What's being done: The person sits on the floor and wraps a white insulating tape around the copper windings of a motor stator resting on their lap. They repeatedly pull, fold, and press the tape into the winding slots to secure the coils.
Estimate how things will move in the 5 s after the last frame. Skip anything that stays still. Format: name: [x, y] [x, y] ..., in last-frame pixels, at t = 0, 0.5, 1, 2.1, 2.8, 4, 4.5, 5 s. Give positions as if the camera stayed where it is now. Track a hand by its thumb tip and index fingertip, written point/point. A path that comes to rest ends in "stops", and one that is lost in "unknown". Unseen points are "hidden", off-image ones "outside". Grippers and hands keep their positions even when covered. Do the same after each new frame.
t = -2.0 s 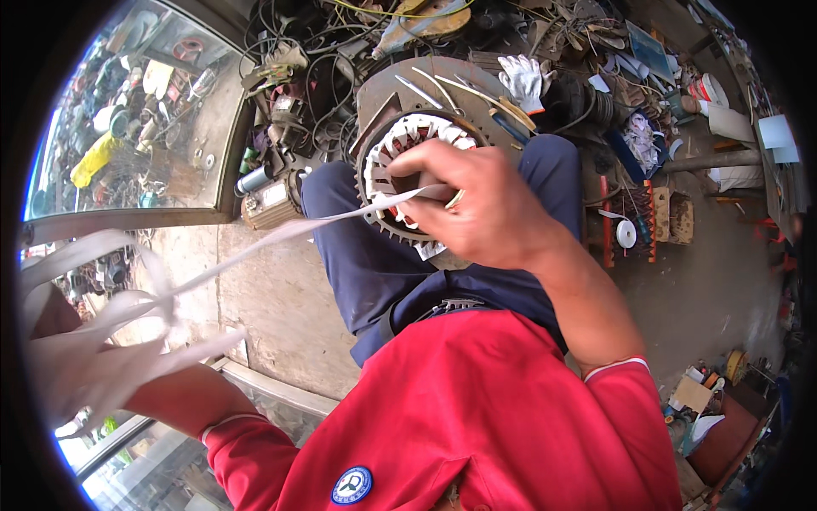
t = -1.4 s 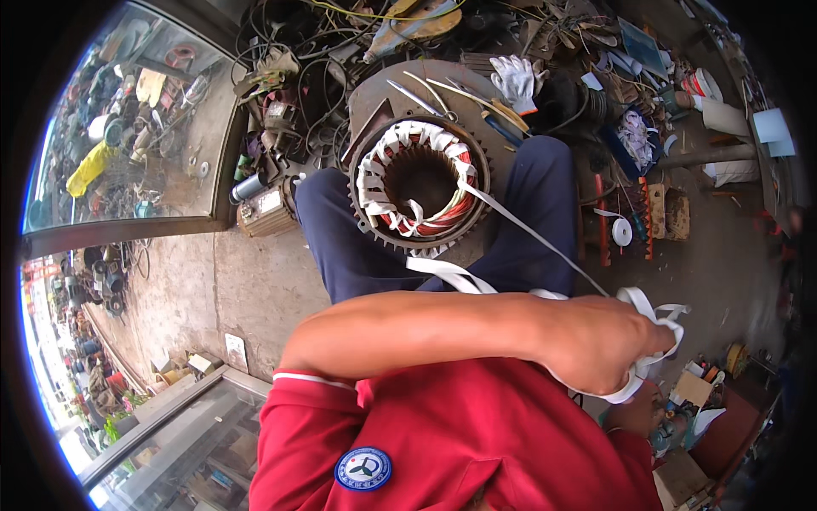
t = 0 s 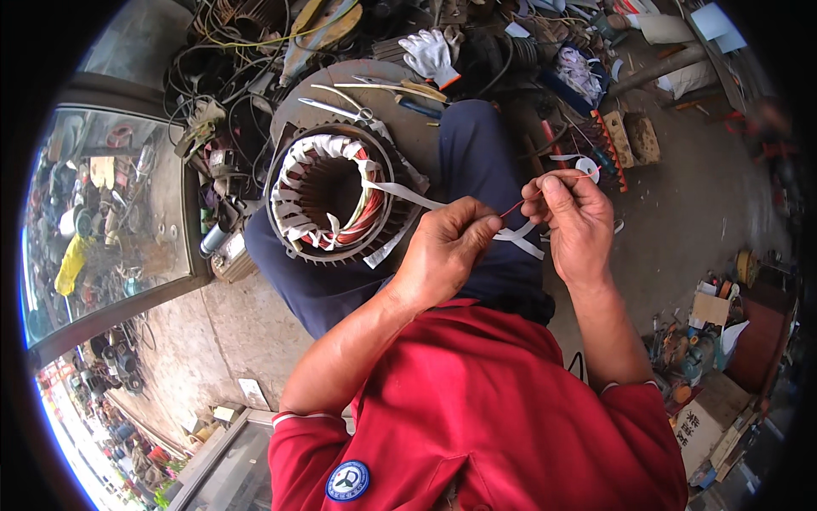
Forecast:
motor stator: [334, 195] [334, 195] [334, 195] [344, 188] [355, 185] stops
white insulating tape strip: [511, 236] [511, 236] [511, 236] [511, 236] [511, 236] [471, 219] [505, 220] [468, 212]
thin red wire needle: [513, 208] [502, 220] [474, 186] hidden [341, 94] hidden hidden hidden
left hand: [498, 219]/[496, 230] [497, 247]/[496, 259] [449, 256]/[460, 271] [266, 176]/[290, 163] [327, 253]/[310, 231] [338, 290]/[333, 272] [369, 426]/[341, 436] [403, 295]/[385, 260]
right hand: [548, 180]/[539, 179] [514, 189]/[512, 185] [558, 153]/[546, 140] [411, 131]/[404, 131] [357, 90]/[354, 97] [396, 115]/[397, 109] [416, 48]/[420, 36] [447, 250]/[423, 242]

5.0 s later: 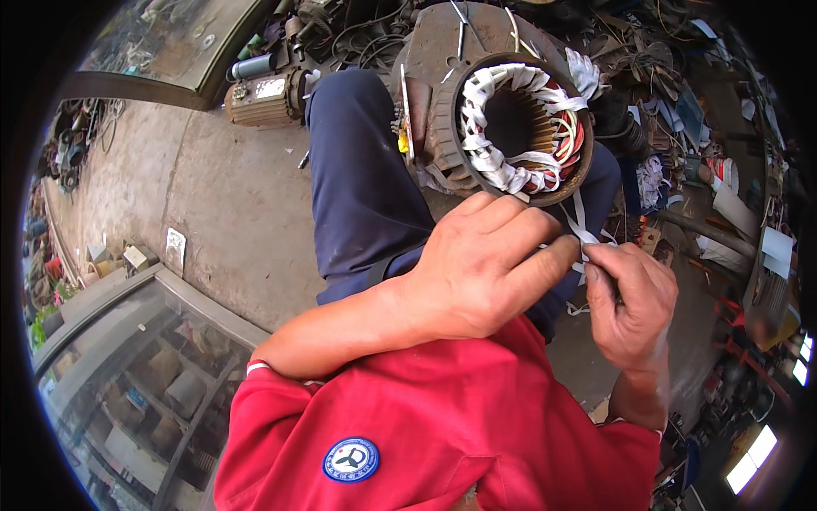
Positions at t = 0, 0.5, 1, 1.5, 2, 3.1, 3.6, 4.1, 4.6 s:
motor stator: [517, 132] [517, 132] [515, 126] [514, 129] [513, 127] [493, 141] [502, 140] [502, 145] [513, 149]
white insulating tape strip: [582, 235] [564, 250] [576, 238] [576, 240] [578, 240] [570, 241] [573, 240] [574, 226] [601, 250]
thin red wire needle: hidden [536, 232] [628, 144] [597, 127] [599, 124] hidden hidden hidden [549, 122]
left hand: [537, 274]/[569, 239] [500, 233]/[502, 216] [505, 211]/[526, 192] [505, 209]/[522, 195] [508, 209]/[520, 195] [496, 128]/[495, 128] [505, 138]/[512, 129] [524, 149]/[513, 137] [534, 137]/[536, 124]
right hand: [592, 263]/[594, 246] [581, 274]/[593, 267] [643, 194]/[651, 180] [612, 157]/[613, 146] [611, 131]/[612, 129] [577, 108]/[586, 110] [580, 112]/[576, 110] [606, 125]/[601, 107] [570, 147]/[583, 123]

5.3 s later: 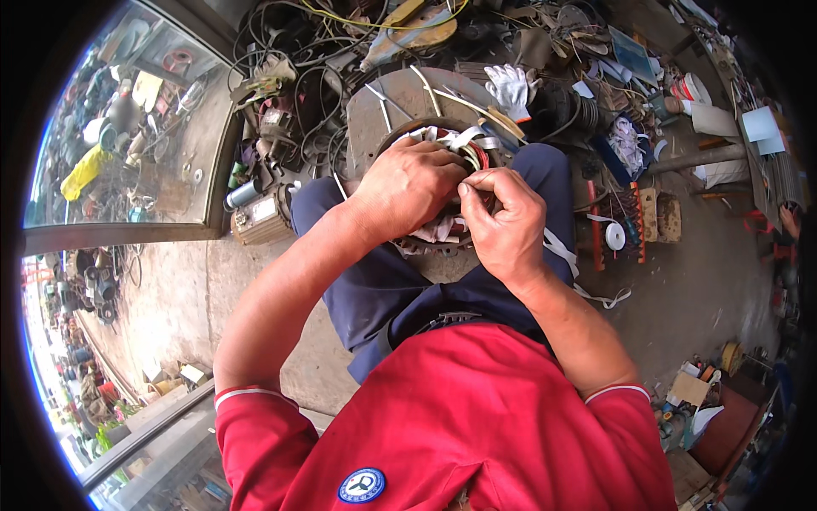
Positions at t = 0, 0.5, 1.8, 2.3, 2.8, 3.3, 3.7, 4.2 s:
motor stator: [444, 189] [446, 189] [445, 188] [447, 187] [448, 190] [427, 184] stops
white insulating tape strip: [559, 248] [559, 248] [559, 248] [559, 248] [559, 248] [559, 248] [390, 224] [411, 232]
thin red wire needle: [460, 183] [460, 183] hidden [462, 178] [480, 160] [461, 179] [313, 299] [281, 310]
left hand: [451, 190]/[458, 177] [450, 189]/[446, 184] [442, 195]/[440, 191] [448, 187]/[455, 175] [450, 175]/[454, 165] [442, 203]/[445, 197] [281, 310]/[280, 304] [257, 327]/[256, 319]
right hand: [460, 190]/[470, 188] [463, 192]/[471, 190] [454, 201]/[465, 199] [461, 185]/[471, 182] [483, 159]/[487, 164] [474, 181]/[477, 185] [446, 203]/[440, 183] [374, 311]/[385, 304]

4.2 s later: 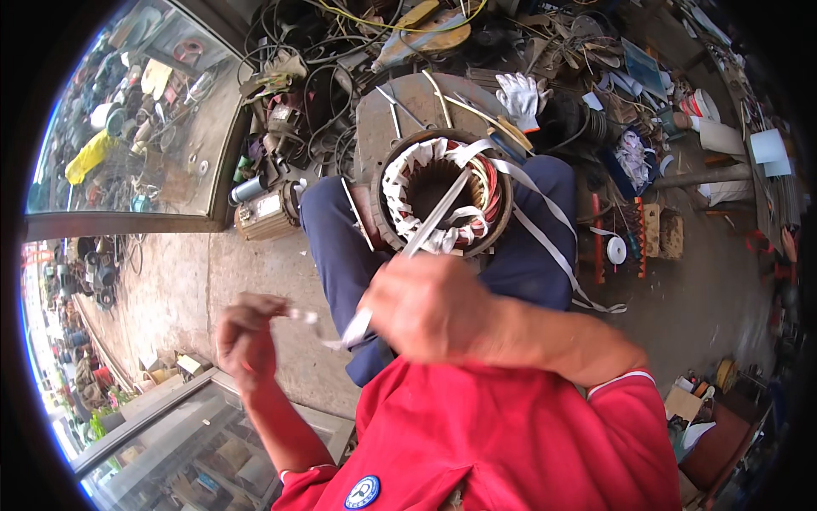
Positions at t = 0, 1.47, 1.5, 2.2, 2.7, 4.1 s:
white insulating tape strip: [415, 243] [318, 280] [310, 280] [344, 276] [289, 262] [308, 274]
left hand: [259, 329]/[258, 321] [208, 362]/[223, 345] [189, 378]/[201, 354] [305, 300]/[315, 289] [220, 335]/[222, 321] [163, 392]/[171, 390]
right hand: [376, 320]/[387, 314] [422, 212]/[418, 189] [434, 203]/[433, 182] [283, 392]/[286, 377] [349, 278]/[358, 275] [489, 141]/[490, 135]

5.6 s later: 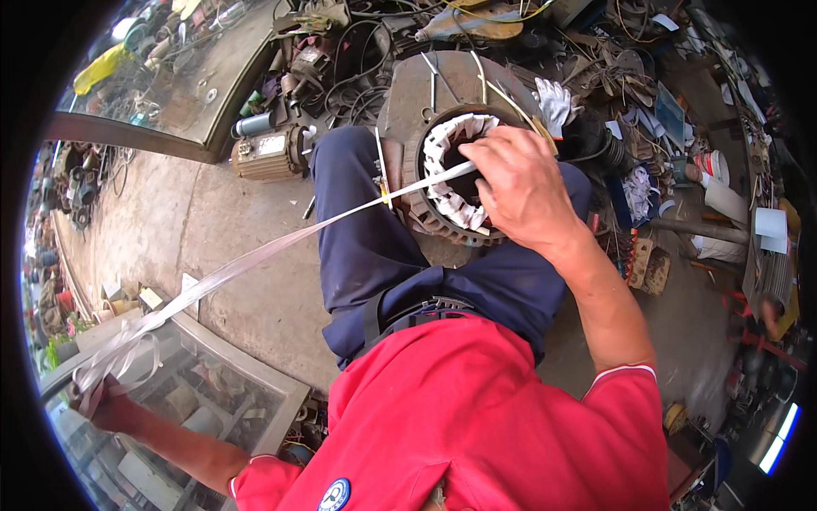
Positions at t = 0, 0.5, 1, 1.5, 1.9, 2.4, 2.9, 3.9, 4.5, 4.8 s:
motor stator: [460, 176] [460, 176] [460, 176] [460, 176] [460, 176] [460, 176] [460, 176] [479, 172] stops
white insulating tape strip: [287, 240] [421, 215] [580, 252] [576, 245] [597, 263] [580, 215] [562, 246] [559, 235] [562, 272] [567, 278]
thin red wire needle: hidden hidden hidden hidden [657, 321] [638, 292] [556, 282] [558, 193] [568, 181] [566, 168]
left hand: [88, 381]/[79, 377] [87, 288]/[92, 250] [625, 367]/[629, 356] [575, 335]/[579, 316] [597, 355]/[603, 303] [601, 334]/[620, 309] [512, 290]/[521, 274] [485, 260]/[497, 247] stops
right hand: [484, 172]/[473, 151] [724, 196]/[719, 160] [611, 298]/[601, 294] [617, 305]/[623, 294] [683, 309]/[676, 308] [617, 312]/[621, 306] [567, 291]/[577, 290] [567, 215]/[569, 203] [574, 186]/[573, 192] [578, 170]/[578, 178]

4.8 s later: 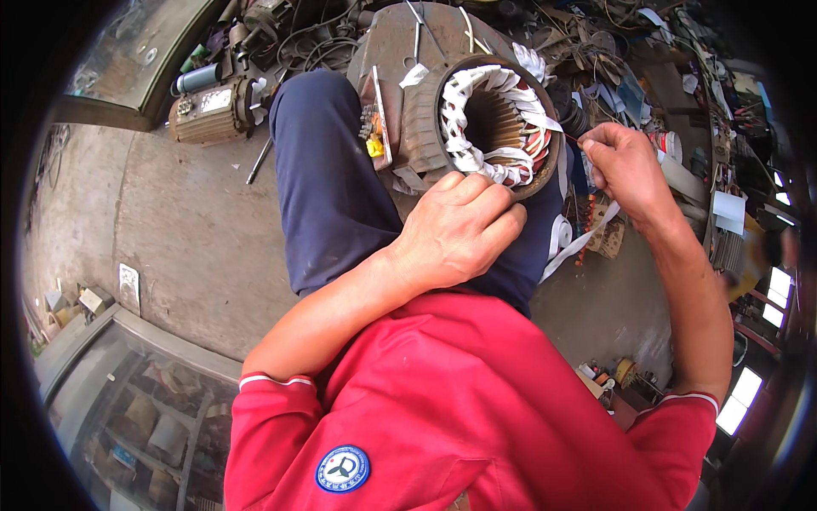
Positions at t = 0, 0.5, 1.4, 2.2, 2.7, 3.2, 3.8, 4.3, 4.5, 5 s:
motor stator: [488, 128] [483, 128] [486, 128] [505, 134] [485, 143] [488, 141] [500, 138] [534, 135] stops
white insulating tape strip: [568, 245] [571, 224] [557, 210] [549, 216] [559, 231] [574, 236] [587, 174] stops
thin red wire needle: [572, 138] [576, 143] [570, 137] [554, 126] [561, 145] [566, 148] [547, 148] [528, 149] [520, 150] [512, 152]
left hand: [497, 226]/[515, 212] [504, 234]/[520, 217] [500, 234]/[518, 216] [485, 146]/[503, 125] [487, 127]/[480, 125] [494, 135]/[486, 130] [478, 152]/[475, 140] [511, 150]/[516, 136] [498, 147]/[523, 137] [497, 157]/[486, 145]
right hand: [586, 141]/[581, 148] [595, 146]/[586, 143] [585, 135]/[576, 131] [561, 131]/[570, 135] [561, 150]/[566, 147] [572, 159]/[574, 162] [575, 147]/[582, 139] [497, 150]/[513, 146] [509, 167]/[525, 174] [516, 158]/[525, 163]

